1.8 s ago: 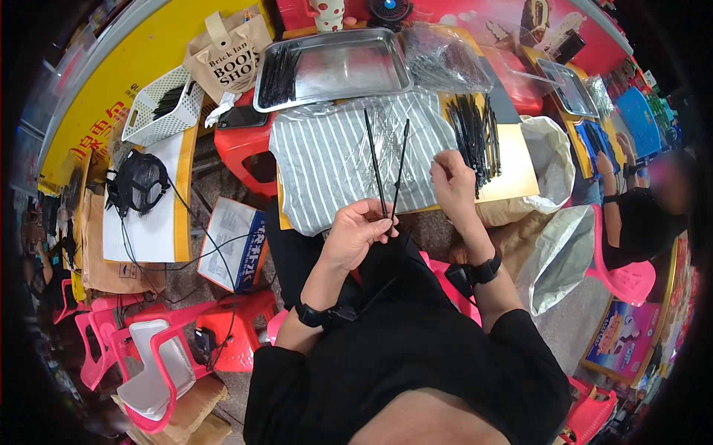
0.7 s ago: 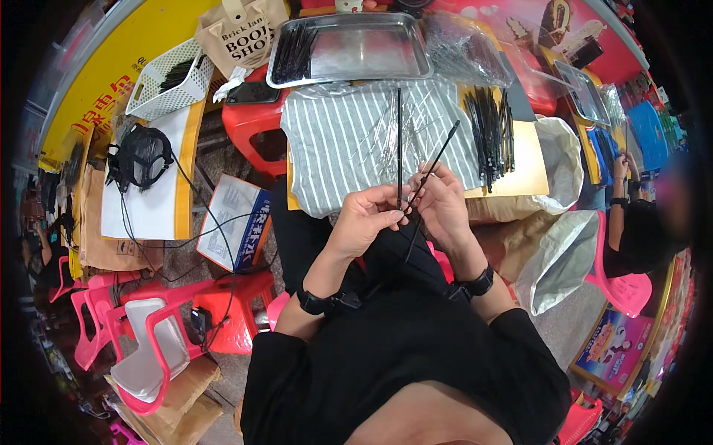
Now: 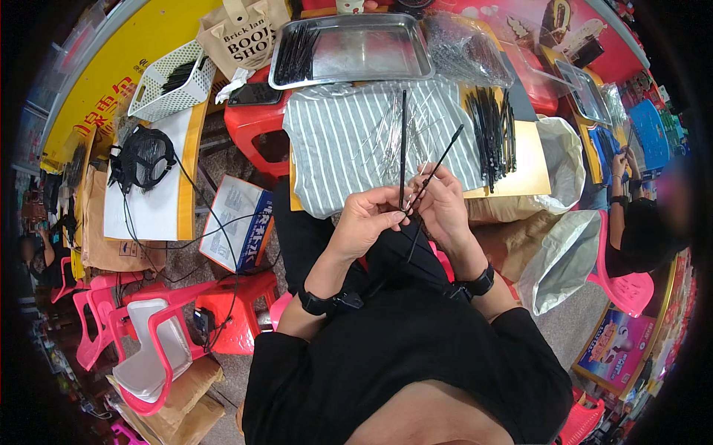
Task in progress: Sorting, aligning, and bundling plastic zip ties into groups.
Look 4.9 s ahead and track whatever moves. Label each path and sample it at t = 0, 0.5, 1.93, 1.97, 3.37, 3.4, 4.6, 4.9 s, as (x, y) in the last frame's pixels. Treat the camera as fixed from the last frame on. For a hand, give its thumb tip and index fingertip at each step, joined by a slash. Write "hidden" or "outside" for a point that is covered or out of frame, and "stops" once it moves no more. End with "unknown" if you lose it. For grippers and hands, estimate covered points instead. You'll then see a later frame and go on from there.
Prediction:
left hand: (403, 216)/(411, 193) (388, 218)/(398, 200) (398, 213)/(403, 208) (397, 212)/(402, 207) (292, 60)/(290, 55) (291, 61)/(288, 54) (458, 207)/(464, 201) (426, 208)/(435, 198)
right hand: (423, 177)/(421, 168) (452, 151)/(448, 159) (448, 167)/(440, 170) (446, 167)/(439, 169) (460, 191)/(463, 185) (471, 187)/(474, 182) (486, 198)/(490, 189) (439, 202)/(439, 197)

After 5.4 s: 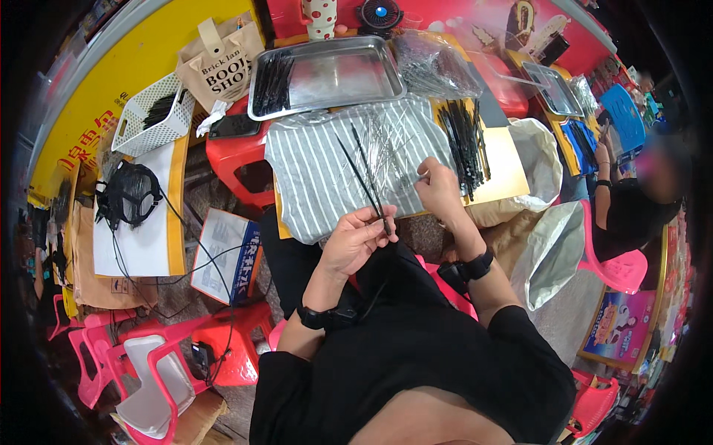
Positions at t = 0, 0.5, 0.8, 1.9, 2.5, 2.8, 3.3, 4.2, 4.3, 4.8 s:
black two-pronged plastic tie: (368, 185) (378, 192) (386, 200) (402, 196) (405, 199) (405, 197) (407, 199) (406, 201) (406, 204) (379, 172)
left hand: (382, 223)/(394, 211) (385, 225)/(394, 203) (388, 225)/(396, 203) (375, 226)/(380, 213) (397, 228)/(403, 215) (392, 232)/(400, 217) (393, 229)/(399, 225) (393, 229)/(398, 222) (393, 228)/(398, 221) (363, 207)/(367, 189)
right hand: (421, 180)/(423, 171) (427, 181)/(425, 180) (416, 187)/(415, 180) (441, 169)/(433, 171) (432, 164)/(428, 170) (439, 164)/(431, 166) (436, 174)/(429, 181) (437, 175)/(431, 181) (439, 175)/(433, 181) (450, 165)/(439, 157)

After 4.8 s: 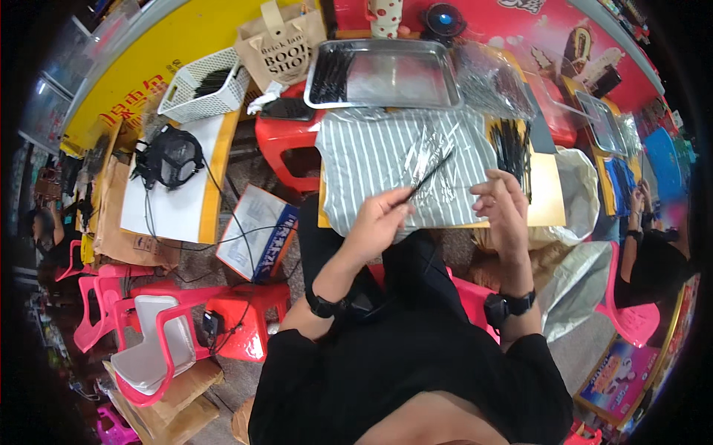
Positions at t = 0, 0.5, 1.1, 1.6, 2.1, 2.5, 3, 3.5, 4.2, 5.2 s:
black two-pronged plastic tie: hidden hidden hidden (462, 208) (405, 191) (392, 184) (410, 190) (423, 200) (430, 216) (434, 215)
left hand: (404, 211)/(412, 194) (320, 82)/(319, 79) (400, 179)/(405, 163) (463, 230)/(475, 223) (412, 208)/(418, 214) (400, 217)/(405, 203) (408, 228)/(412, 199) (422, 238)/(429, 203) (425, 238)/(435, 203) (415, 233)/(425, 205)
right hand: (495, 184)/(486, 175) (504, 211)/(503, 207) (528, 194)/(534, 183) (475, 236)/(476, 222) (441, 212)/(441, 209) (459, 189)/(461, 187) (472, 216)/(462, 209) (489, 189)/(482, 187) (460, 207)/(455, 208) (475, 201)/(466, 203)

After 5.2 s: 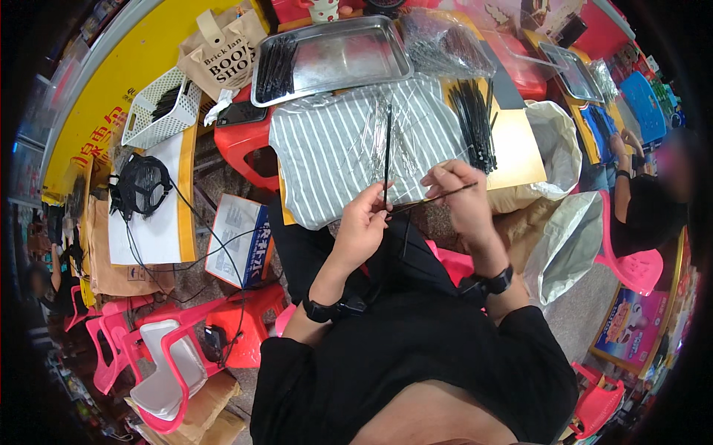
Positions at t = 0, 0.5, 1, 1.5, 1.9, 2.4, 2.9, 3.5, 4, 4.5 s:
black two-pronged plastic tie: (399, 191) (401, 190) (415, 191) (414, 188) (403, 183) (399, 181) hidden hidden hidden hidden
left hand: (384, 213)/(390, 183) (384, 220)/(390, 198) (407, 216)/(414, 215) (403, 213)/(411, 207) (397, 210)/(401, 203) (393, 205)/(399, 197) (269, 93)/(272, 82) (272, 78)/(268, 70) (303, 78)/(289, 67) (416, 202)/(427, 196)
right hand: (440, 170)/(431, 174) (457, 145)/(449, 150) (437, 143)/(431, 147) (451, 154)/(443, 158) (429, 181)/(429, 170) (405, 191)/(410, 178) (444, 188)/(448, 172) (506, 156)/(508, 152) (497, 166)/(500, 157) (433, 213)/(433, 205)

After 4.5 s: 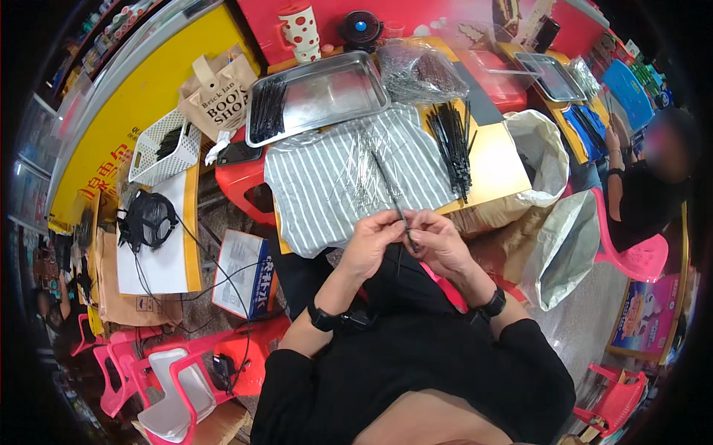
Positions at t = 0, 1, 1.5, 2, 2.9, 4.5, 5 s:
black two-pronged plastic tie: (394, 202) (363, 194) (363, 203) (360, 210) (375, 215) (387, 212) (389, 215)
left hand: (399, 224)/(409, 217) (369, 231)/(372, 209) (371, 234)/(366, 205) (373, 238)/(369, 209) (379, 247)/(373, 209) (377, 240)/(384, 228) (377, 242)/(384, 234)
right hand: (415, 232)/(414, 225) (416, 166)/(413, 164) (420, 177)/(420, 176) (410, 177)/(409, 178) (382, 221)/(380, 214) (409, 189)/(400, 198) (414, 189)/(406, 193)

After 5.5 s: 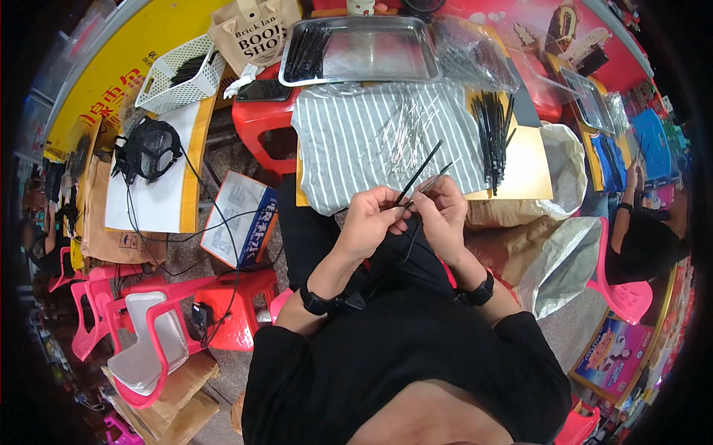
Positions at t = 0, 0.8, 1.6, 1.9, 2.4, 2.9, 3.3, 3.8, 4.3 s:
bundle of black plastic ties: (306, 52) (306, 52) (306, 52) (306, 52) (310, 63) (313, 69) (317, 63) (326, 30) (336, 41)
left hand: (401, 207)/(408, 201) (398, 202)/(406, 196) (301, 50)/(298, 50) (307, 53)/(302, 52) (289, 45)/(294, 51) (297, 52)/(304, 53) (305, 54)/(307, 57) (334, 41)/(322, 12) (343, 54)/(338, 29)
right hand: (415, 195)/(417, 191) (420, 171)/(418, 168) (422, 162)/(421, 157) (421, 137)/(420, 133) (329, 32)/(333, 46) (285, 47)/(316, 40) (297, 51)/(307, 42) (309, 26)/(319, 3) (316, 37)/(324, 16)

